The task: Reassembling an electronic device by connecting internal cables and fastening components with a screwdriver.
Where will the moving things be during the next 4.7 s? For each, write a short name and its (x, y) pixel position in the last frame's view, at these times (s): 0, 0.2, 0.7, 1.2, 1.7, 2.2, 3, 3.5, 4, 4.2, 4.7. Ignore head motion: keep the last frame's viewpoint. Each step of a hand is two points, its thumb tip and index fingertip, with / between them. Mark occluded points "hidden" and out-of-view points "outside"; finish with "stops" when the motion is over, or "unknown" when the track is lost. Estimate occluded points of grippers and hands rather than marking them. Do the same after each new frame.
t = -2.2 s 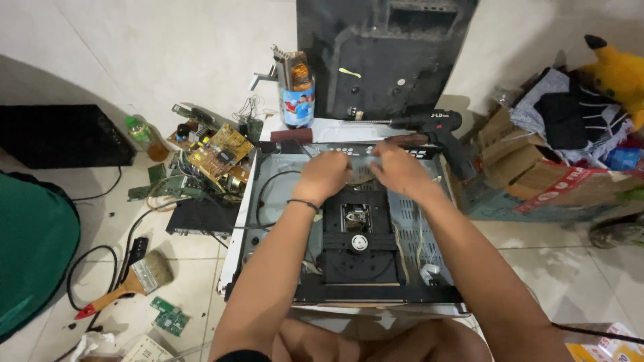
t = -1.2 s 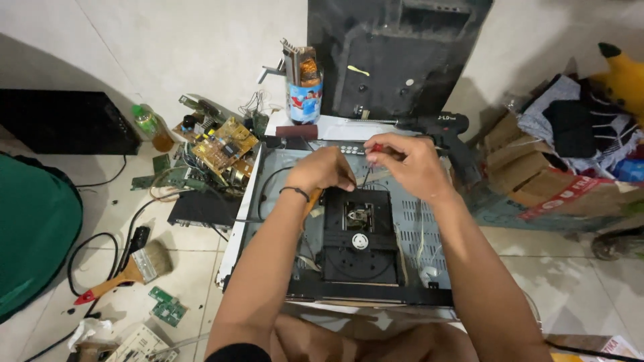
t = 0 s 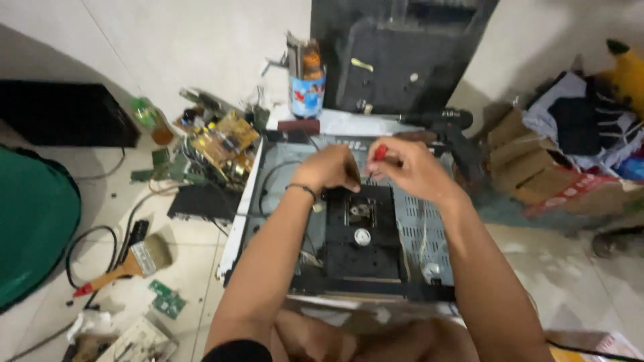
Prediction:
small red-handled screwdriver: (377, 161) (383, 156) (384, 157) (391, 160) (384, 168) (383, 169) (386, 170) (394, 162) (387, 163) stops
right hand: (372, 168)/(369, 163) (375, 163)/(376, 160) (377, 162)/(376, 159) (386, 162)/(384, 156) (377, 176)/(380, 167) (373, 175)/(377, 170) (380, 173)/(375, 170) (389, 162)/(388, 158) (379, 167)/(380, 163) (379, 159)/(378, 159) (375, 169)/(376, 165)

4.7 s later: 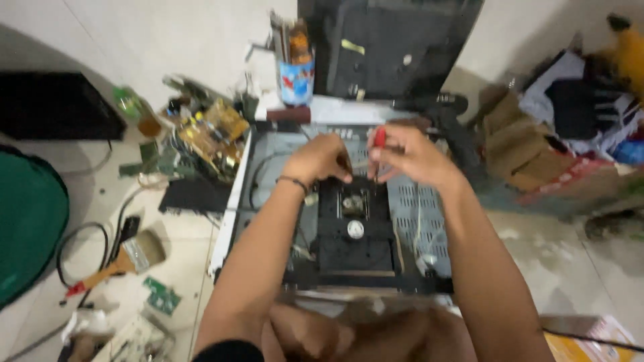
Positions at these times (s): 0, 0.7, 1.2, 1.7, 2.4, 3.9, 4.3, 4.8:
small red-handled screwdriver: (378, 151) (378, 150) (369, 153) (376, 149) (368, 149) (377, 147) (382, 132) (358, 162)
right hand: (369, 153)/(370, 149) (372, 146)/(374, 144) (362, 157)/(355, 153) (368, 154)/(366, 153) (360, 152)/(355, 155) (368, 142)/(367, 143) (377, 130)/(375, 128) (354, 166)/(348, 164)

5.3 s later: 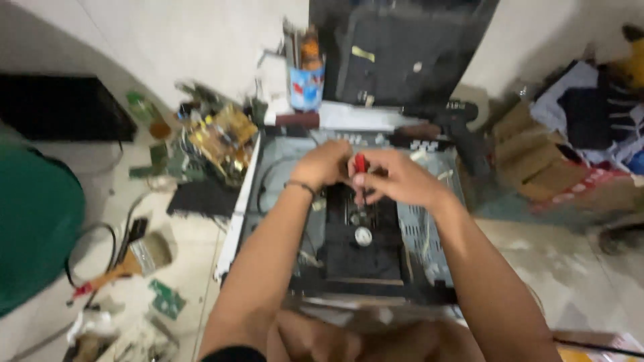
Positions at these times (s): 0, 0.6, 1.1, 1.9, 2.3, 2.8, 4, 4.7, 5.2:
small red-handled screwdriver: (360, 174) (359, 183) (357, 187) (357, 190) (354, 183) (357, 171) hidden (368, 188) (370, 188)
left hand: (350, 176)/(344, 168) (345, 182)/(346, 176) (348, 183)/(344, 176) (348, 186)/(344, 182) (344, 180)/(340, 174) (341, 177)/(337, 173) (344, 165)/(342, 169) (355, 193)/(348, 184) (352, 189)/(347, 186)
right hand: (355, 177)/(349, 177) (353, 186)/(348, 186) (354, 192)/(342, 184) (352, 196)/(343, 195) (352, 183)/(342, 184) (350, 176)/(345, 179) unknown

